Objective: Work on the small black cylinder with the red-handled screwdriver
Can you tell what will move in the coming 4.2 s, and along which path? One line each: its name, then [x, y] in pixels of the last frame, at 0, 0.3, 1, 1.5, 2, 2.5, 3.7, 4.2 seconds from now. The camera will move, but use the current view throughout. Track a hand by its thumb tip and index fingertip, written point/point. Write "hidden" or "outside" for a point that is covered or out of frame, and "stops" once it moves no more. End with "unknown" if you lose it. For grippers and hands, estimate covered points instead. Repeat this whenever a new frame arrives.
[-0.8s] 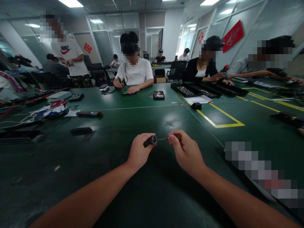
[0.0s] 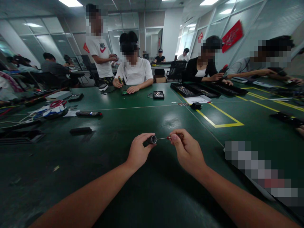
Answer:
right hand: [172, 135]/[169, 137] [172, 132]/[170, 132] [174, 132]/[169, 133] [178, 127]/[174, 131] [177, 128]/[173, 131] [175, 131]/[170, 135] [175, 128]/[174, 133] [175, 128]/[172, 133]

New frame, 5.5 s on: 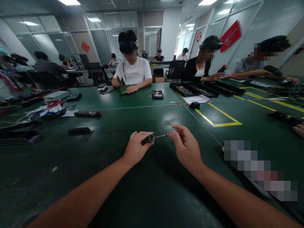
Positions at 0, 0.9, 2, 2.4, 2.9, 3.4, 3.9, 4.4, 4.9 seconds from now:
right hand: [173, 131]/[170, 127] [173, 128]/[170, 131] [173, 129]/[169, 134] [173, 127]/[170, 133] [172, 128]/[169, 134] [171, 130]/[168, 131] stops

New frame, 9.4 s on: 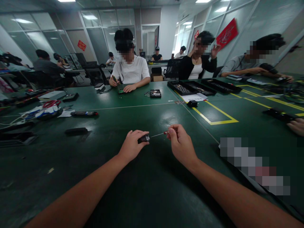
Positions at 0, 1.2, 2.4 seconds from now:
left hand: [147, 142]/[149, 133] [146, 142]/[149, 133] [145, 143]/[145, 140]

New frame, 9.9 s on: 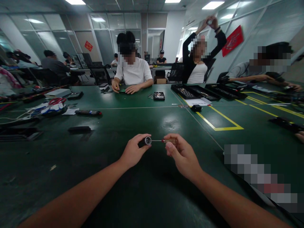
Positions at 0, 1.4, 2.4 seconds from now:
small black cylinder: [145, 141] [145, 140] [154, 161]
red-handled screwdriver: [164, 141] [169, 137] [173, 134]
left hand: [149, 145]/[152, 136] [149, 144]/[152, 135] [154, 164]/[158, 158]
right hand: [167, 141]/[163, 139] [174, 130]/[172, 135] [179, 128]/[177, 131]

